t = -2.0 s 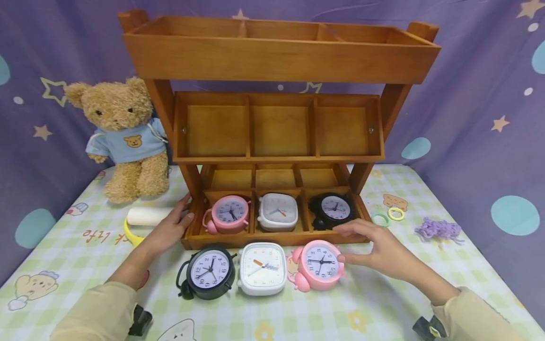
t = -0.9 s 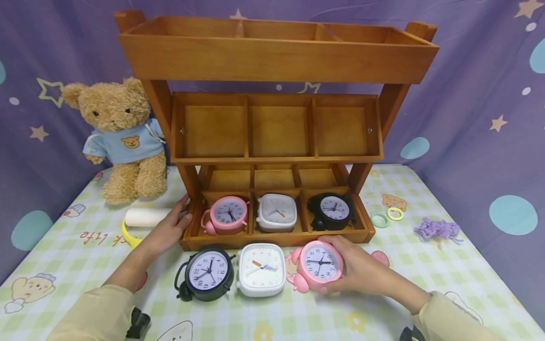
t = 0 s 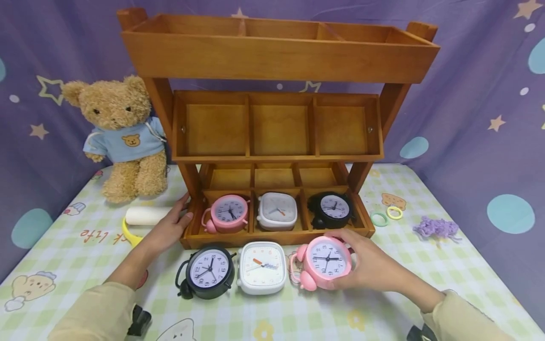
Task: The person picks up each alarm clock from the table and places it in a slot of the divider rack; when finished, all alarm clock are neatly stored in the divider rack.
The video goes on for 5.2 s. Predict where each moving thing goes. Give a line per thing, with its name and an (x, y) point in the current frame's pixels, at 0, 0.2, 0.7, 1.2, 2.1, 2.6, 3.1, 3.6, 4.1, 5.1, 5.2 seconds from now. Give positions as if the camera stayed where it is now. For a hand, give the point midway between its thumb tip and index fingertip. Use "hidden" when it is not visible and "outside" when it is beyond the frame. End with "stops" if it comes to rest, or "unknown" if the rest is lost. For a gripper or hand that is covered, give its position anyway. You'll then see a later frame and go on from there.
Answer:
pink twin-bell alarm clock: (325, 261) (327, 255) (315, 228) (285, 197) (238, 126) (218, 124) (209, 122) (209, 121) (212, 126) (217, 134) (217, 134)
right hand: (318, 259) (320, 252) (310, 227) (278, 196) (229, 128) (208, 124) (199, 123) (201, 122) (207, 128) (221, 127) (227, 130)

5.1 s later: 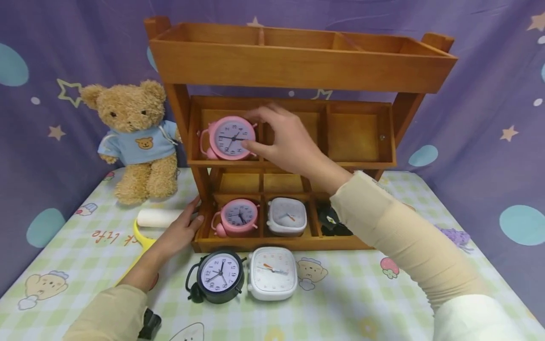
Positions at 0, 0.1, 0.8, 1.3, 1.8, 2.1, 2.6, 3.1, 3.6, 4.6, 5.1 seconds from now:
white square alarm clock: (272, 273) (272, 273) (272, 273) (272, 273) (272, 273) (272, 273) (272, 273) (272, 273) (273, 273) (276, 275) (292, 263)
right hand: (237, 132) (242, 135) (277, 180) (290, 224) (287, 254) (283, 262) (278, 269) (273, 271) (273, 273) (274, 272) (290, 262)

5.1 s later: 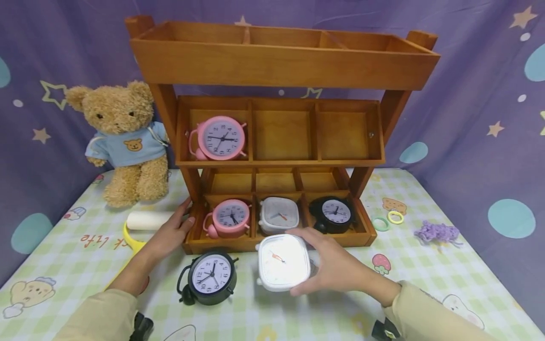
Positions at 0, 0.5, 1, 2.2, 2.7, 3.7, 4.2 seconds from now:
white square alarm clock: (284, 262) (299, 240) (309, 198) (290, 132) (281, 129) stops
right hand: (281, 261) (297, 240) (309, 200) (288, 134) (279, 129) stops

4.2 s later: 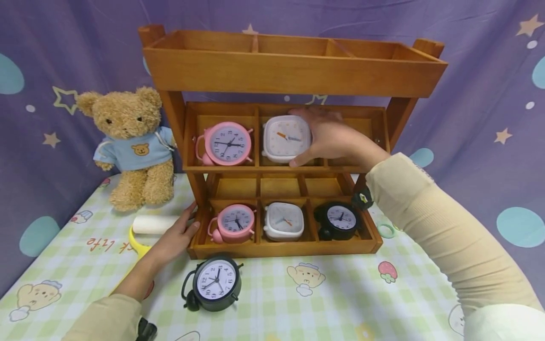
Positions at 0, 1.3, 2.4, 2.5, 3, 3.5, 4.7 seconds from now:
right hand: (285, 138) (299, 138) (295, 220) (291, 230) (269, 260) (250, 273) (211, 280)

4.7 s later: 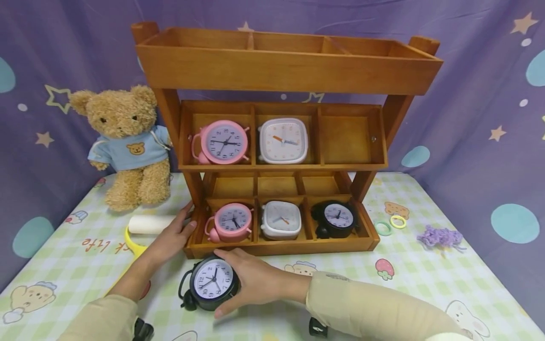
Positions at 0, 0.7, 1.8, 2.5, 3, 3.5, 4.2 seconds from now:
black twin-bell alarm clock: (212, 282) (210, 283) (226, 275) (279, 254) (314, 227) (346, 196) (374, 146)
right hand: (208, 280) (198, 282) (215, 275) (265, 255) (298, 229) (330, 196) (361, 145)

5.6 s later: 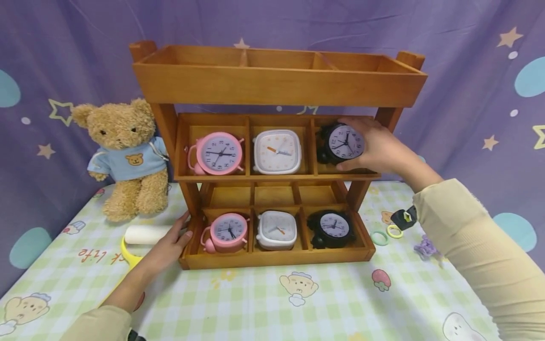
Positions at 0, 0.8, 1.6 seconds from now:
black twin-bell alarm clock: (343, 143) (344, 145) (346, 154)

